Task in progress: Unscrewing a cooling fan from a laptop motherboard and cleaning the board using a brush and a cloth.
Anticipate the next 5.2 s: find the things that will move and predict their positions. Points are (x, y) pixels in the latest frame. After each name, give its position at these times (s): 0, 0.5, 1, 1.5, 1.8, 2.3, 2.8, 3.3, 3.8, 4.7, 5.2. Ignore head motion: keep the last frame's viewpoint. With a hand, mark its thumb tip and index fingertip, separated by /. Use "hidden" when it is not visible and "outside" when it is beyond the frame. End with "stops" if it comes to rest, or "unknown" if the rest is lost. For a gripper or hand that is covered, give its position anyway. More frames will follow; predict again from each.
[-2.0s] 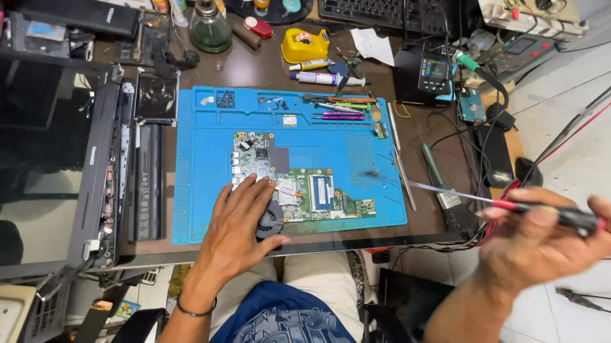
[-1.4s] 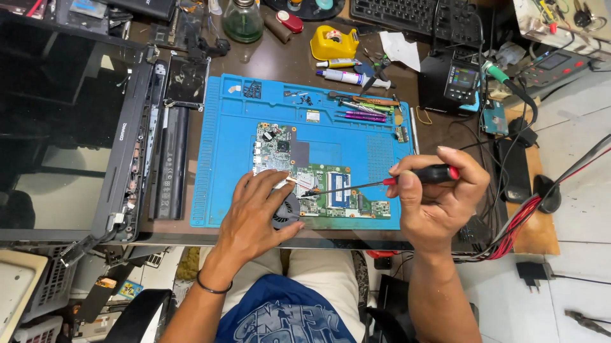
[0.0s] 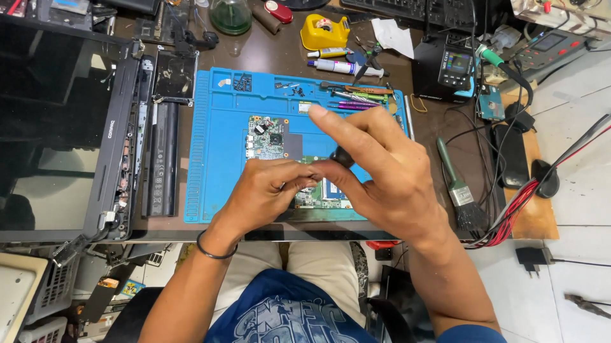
red and black handled screwdriver: (334, 161) (340, 154) (325, 161) (336, 155) (332, 161) (353, 159) (341, 161) (344, 170) (343, 163) (339, 153) (348, 156)
left hand: (312, 178)/(319, 173) (320, 183)/(326, 170) (325, 177)/(293, 179) (335, 180)/(314, 176) (325, 177)/(314, 176) (340, 183)/(332, 179) (333, 181)/(331, 177) (335, 181)/(335, 180) (333, 180)/(332, 180) (343, 180)/(312, 176) (342, 178)/(331, 174)
right hand: (315, 160)/(320, 113) (326, 155)/(340, 102) (306, 168)/(320, 131) (326, 153)/(346, 106) (323, 169)/(349, 107) (340, 153)/(372, 113) (324, 155)/(352, 122) (344, 177)/(372, 100) (345, 170)/(365, 100) (333, 148)/(358, 110) (347, 145)/(383, 99)

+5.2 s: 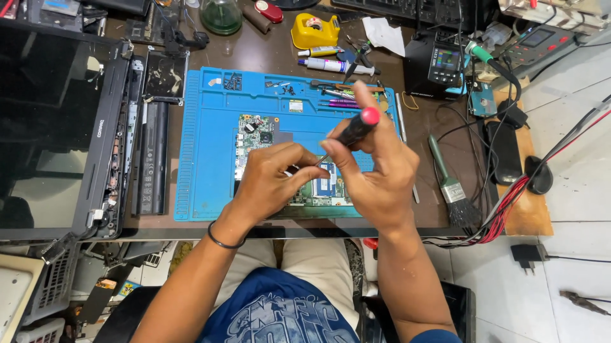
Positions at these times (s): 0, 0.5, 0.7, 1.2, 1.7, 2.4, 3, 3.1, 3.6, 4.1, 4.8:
red and black handled screwdriver: (331, 151) (329, 133) (328, 132) (323, 129) (318, 135) (320, 129) (326, 129) (324, 127) (329, 127) (309, 99) (306, 115)
left hand: (328, 173)/(316, 170) (327, 152)/(317, 151) (325, 151)/(314, 150) (305, 155)/(327, 136) (309, 151)/(313, 150) (316, 146)/(313, 145) (328, 154)/(305, 153) (325, 149)/(316, 152) (324, 154)/(309, 149) (298, 144)/(305, 131) (295, 144)/(304, 134)
right hand: (328, 139)/(361, 92) (325, 119)/(352, 76) (325, 118)/(350, 78) (323, 127)/(326, 87) (338, 118)/(333, 78) (315, 124)/(337, 85) (320, 110)/(345, 75) (327, 106)/(352, 75) (327, 111)/(366, 66) (308, 116)/(321, 75) (305, 106)/(322, 76)

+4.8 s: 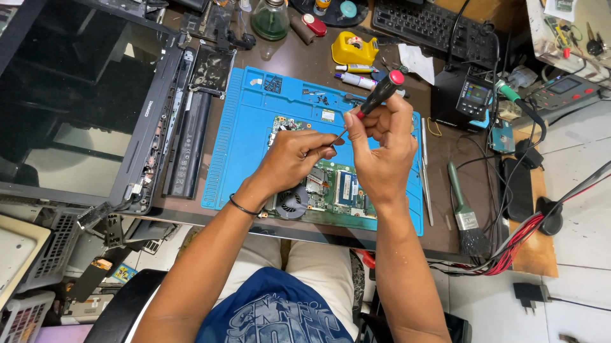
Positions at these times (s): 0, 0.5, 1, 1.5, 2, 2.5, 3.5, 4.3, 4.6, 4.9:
red and black handled screwdriver: (351, 124) (356, 137) (345, 136) (348, 132) (351, 129) (363, 134) (369, 136) (388, 143) (420, 174) (486, 208)
left hand: (332, 150)/(343, 142) (329, 156)/(343, 149) (333, 158)/(329, 158) (334, 152)/(342, 151) (335, 150)/(345, 142) (332, 153)/(349, 148) (358, 162)/(336, 154) (354, 158)/(354, 160) (338, 175)/(341, 146) (292, 200)/(290, 168)
right hand: (354, 115)/(377, 91) (345, 129)/(370, 105) (376, 116)/(377, 77) (378, 116)/(397, 63) (384, 112)/(413, 63) (381, 112)/(412, 77) (385, 117)/(425, 93) (374, 139)/(414, 91) (428, 170)/(448, 163) (494, 232)/(516, 242)

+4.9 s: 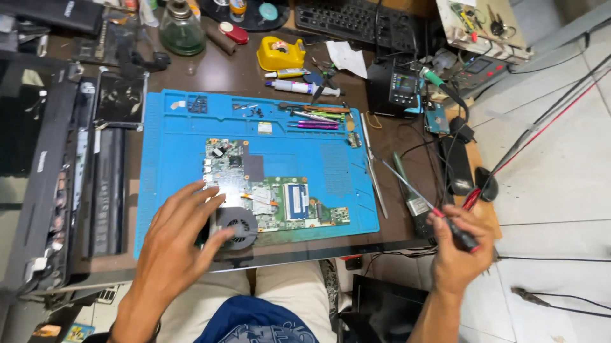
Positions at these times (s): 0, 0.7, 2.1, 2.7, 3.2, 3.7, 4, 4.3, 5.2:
red and black handled screwdriver: (425, 200) (387, 187) (393, 188) stops
cooling fan with copper heatsink: (240, 226) (240, 226) (194, 209) (240, 208) (247, 206) (242, 205) (236, 205) (215, 206) (171, 196)
white cleaning cloth: (346, 57) (346, 57) (346, 57) (346, 57) (346, 57) (346, 57) (346, 57) (346, 57) (339, 44)
left hand: (232, 232)/(223, 197) (234, 261)/(225, 195) (147, 227)/(209, 198) (209, 227)/(251, 223) (216, 224)/(254, 224) (203, 220)/(250, 221) (195, 222)/(245, 221) (180, 220)/(220, 211) (131, 221)/(168, 199)
right hand: (438, 218)/(457, 225) (393, 211)/(395, 205) (267, 230)/(266, 208) (279, 190)/(277, 174) (290, 197)/(288, 182) (292, 197)/(286, 182) (289, 203)/(283, 183) (286, 206)/(278, 180) (349, 67)/(342, 49)

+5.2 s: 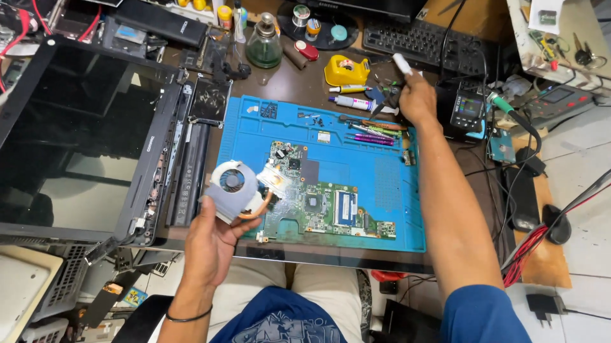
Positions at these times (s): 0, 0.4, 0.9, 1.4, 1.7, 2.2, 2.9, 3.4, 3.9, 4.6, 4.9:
cooling fan with copper heatsink: (237, 186) (269, 186) (289, 203) (285, 205) (285, 204) (305, 215) (283, 202) (283, 209) (288, 216) (286, 213) (290, 217)
white cleaning cloth: (403, 65) (397, 140) (337, 193) (336, 214) (337, 214) (357, 203) (373, 195) (326, 205) (333, 229) (332, 216) (324, 210)
left hand: (208, 199)/(235, 187) (243, 199)/(269, 182) (261, 217)/(271, 252) (247, 211)/(280, 206) (251, 205)/(288, 200) (274, 221)/(290, 240) (273, 212)/(297, 208) (271, 226)/(283, 210) (276, 227)/(296, 219) (278, 226)/(295, 215) (284, 231)/(298, 224)
right hand: (410, 87)/(406, 69) (416, 136)/(434, 117) (334, 205)/(326, 193) (328, 241)/(321, 215) (330, 229)/(329, 224) (351, 197)/(359, 189) (375, 192)/(393, 179) (322, 222)/(323, 195) (341, 230)/(328, 230) (329, 220)/(332, 215) (320, 209)/(326, 209)

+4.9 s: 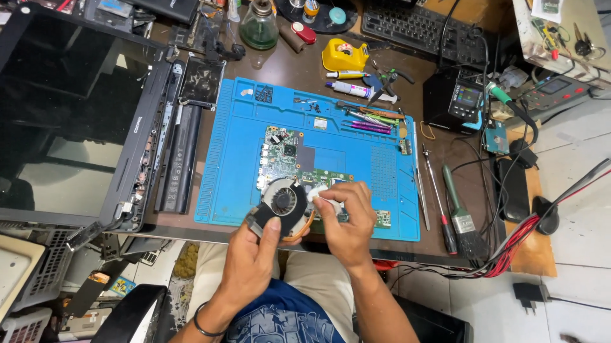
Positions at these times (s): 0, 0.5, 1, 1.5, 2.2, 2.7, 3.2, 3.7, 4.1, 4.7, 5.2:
cooling fan with copper heatsink: (285, 206) (268, 193) (209, 182) (212, 164) (214, 168) stops
white cleaning cloth: (323, 198) (316, 190) (351, 198) (340, 195) (328, 192) (325, 190) (324, 193) (324, 196) (323, 199) (322, 187) (308, 186)
left hand: (279, 221)/(293, 214) (261, 208)/(271, 195) (202, 193)/(220, 187) (208, 172)/(217, 165) (211, 176)/(222, 169) (210, 177)/(223, 170) (204, 178)/(217, 170) (212, 179)/(224, 170) stops
right hand: (316, 199)/(323, 198) (311, 193)/(314, 190) (348, 193)/(344, 189) (327, 197)/(329, 185) (319, 194)/(317, 185) (318, 194)/(314, 185) (317, 195)/(313, 186) (317, 195)/(311, 190) (317, 200)/(311, 195) (316, 193)/(310, 181) (307, 196)/(306, 187)

